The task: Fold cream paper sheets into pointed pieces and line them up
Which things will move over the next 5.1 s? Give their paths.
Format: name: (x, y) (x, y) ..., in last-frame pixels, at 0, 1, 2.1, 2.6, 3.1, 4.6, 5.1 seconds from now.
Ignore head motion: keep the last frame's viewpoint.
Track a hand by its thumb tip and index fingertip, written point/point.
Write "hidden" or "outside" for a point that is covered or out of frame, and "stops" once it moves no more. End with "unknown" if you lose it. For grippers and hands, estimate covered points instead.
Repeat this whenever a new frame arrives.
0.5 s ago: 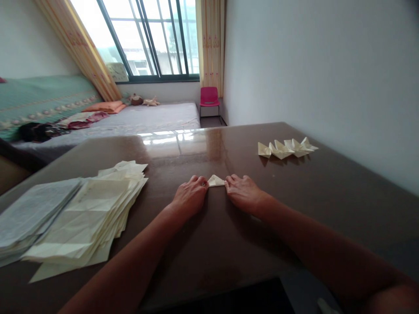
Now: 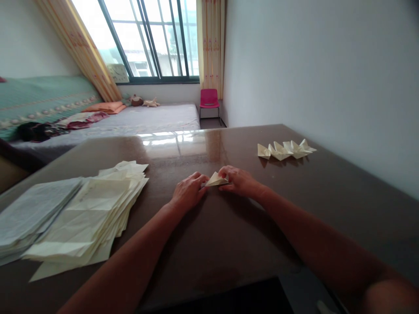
left hand: (207, 187)/(209, 182) (208, 181)/(208, 174) (205, 179)/(205, 182) (211, 179)/(212, 173) (212, 178)/(209, 175) (213, 181)/(210, 184) (214, 179)/(211, 185)
right hand: (221, 188)/(221, 178) (217, 175)/(219, 178) (217, 178)/(217, 179) (218, 173)/(215, 174) (215, 176)/(216, 179) (214, 184)/(216, 184) (214, 181)/(223, 189)

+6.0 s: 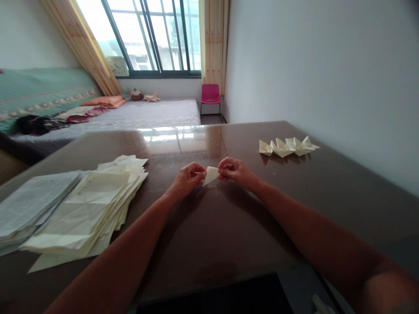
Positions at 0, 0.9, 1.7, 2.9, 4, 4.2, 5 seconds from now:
cream folded paper boat: (211, 176) (211, 180) (213, 180) (211, 188) (211, 177) (209, 179) (213, 175)
left hand: (210, 173)/(206, 174) (210, 179)/(208, 176) (211, 180)/(208, 176) (214, 176)/(211, 179) (210, 171)/(205, 176) (210, 171)/(210, 174) (211, 173)/(215, 170)
right hand: (218, 171)/(220, 170) (216, 177)/(218, 176) (223, 175)/(217, 177) (216, 181)/(214, 176) (214, 175)/(221, 185) (215, 182)/(214, 182) (218, 169)/(216, 165)

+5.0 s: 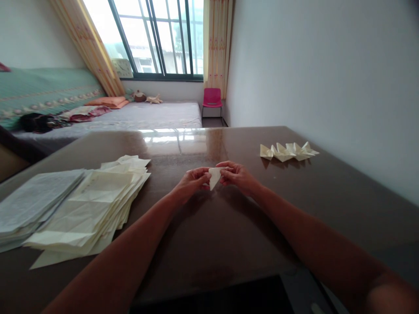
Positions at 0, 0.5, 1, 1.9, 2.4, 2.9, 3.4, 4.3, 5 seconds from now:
cream folded paper boat: (214, 177) (215, 175) (217, 174) (215, 177) (215, 177) (212, 179) (215, 182) stops
left hand: (213, 175)/(216, 172) (215, 176)/(218, 168) (212, 172)/(215, 164) (211, 174)/(211, 167) (210, 172)/(211, 167) (212, 176)/(215, 173) (217, 181)/(216, 171) (221, 182)/(226, 183) (221, 183)/(221, 178)
right hand: (219, 172)/(218, 167) (222, 167)/(219, 165) (219, 179)/(214, 160) (223, 171)/(220, 168) (224, 177)/(221, 172) (222, 180)/(217, 176) (220, 177)/(223, 175) (220, 176)/(216, 176) (218, 180)/(218, 176)

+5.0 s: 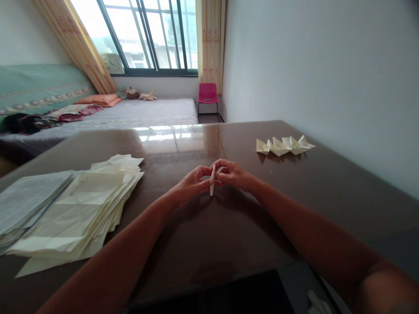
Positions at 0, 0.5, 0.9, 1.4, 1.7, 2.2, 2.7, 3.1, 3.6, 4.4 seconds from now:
left hand: (216, 180)/(216, 175) (215, 179)/(214, 173) (213, 178)/(214, 172) (206, 181)/(207, 180) (206, 186)/(210, 189) (205, 190)/(215, 189) (207, 196)/(214, 195) (213, 184)/(207, 180) (214, 184)/(209, 181) (211, 176)/(210, 177)
right hand: (213, 177)/(213, 173) (212, 177)/(212, 172) (213, 178)/(212, 169) (215, 182)/(213, 179) (222, 186)/(217, 184) (219, 187)/(217, 185) (215, 185)/(218, 181) (213, 184)/(214, 176) (213, 184)/(216, 183) (212, 178)/(215, 180)

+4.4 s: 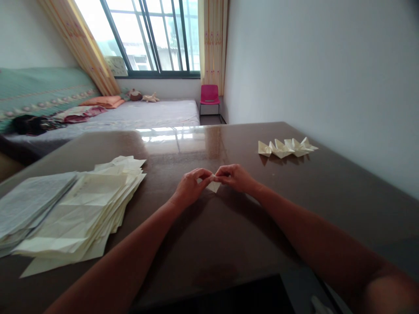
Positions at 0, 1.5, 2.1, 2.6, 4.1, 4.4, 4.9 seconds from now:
cream folded paper boat: (213, 185) (210, 166) (212, 167) (214, 172) (208, 176) (212, 172) (319, 166)
left hand: (213, 178)/(212, 179) (196, 165)/(196, 168) (205, 173)/(202, 174) (207, 175)/(203, 175) (198, 182)/(199, 182) (202, 180)/(206, 164) (205, 177)/(204, 171)
right hand: (214, 180)/(217, 182) (223, 166)/(225, 163) (222, 168)/(225, 163) (216, 179)/(214, 168) (221, 180)/(220, 176) (226, 171)/(224, 171) (325, 168)/(324, 167)

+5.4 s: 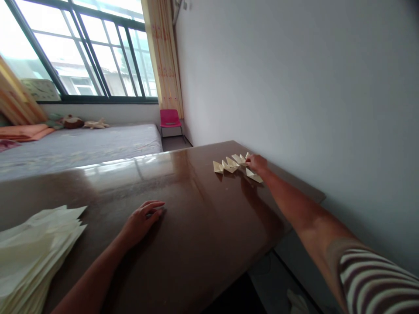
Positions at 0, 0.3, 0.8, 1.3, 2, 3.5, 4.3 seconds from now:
cream folded paper boat: (241, 161) (202, 185) (167, 217) (172, 218) (172, 224) (169, 213) (213, 153)
left hand: (162, 212)/(164, 206) (163, 214)/(165, 205) (165, 216)/(165, 202) (168, 214)/(166, 201) (165, 212)/(166, 198) (159, 217)/(162, 219) (158, 211)/(158, 200)
right hand: (244, 164)/(247, 165) (216, 190)/(215, 189) (170, 206)/(173, 205) (170, 208)/(167, 209) (167, 211)/(167, 211) (180, 210)/(178, 211) (222, 158)/(219, 156)

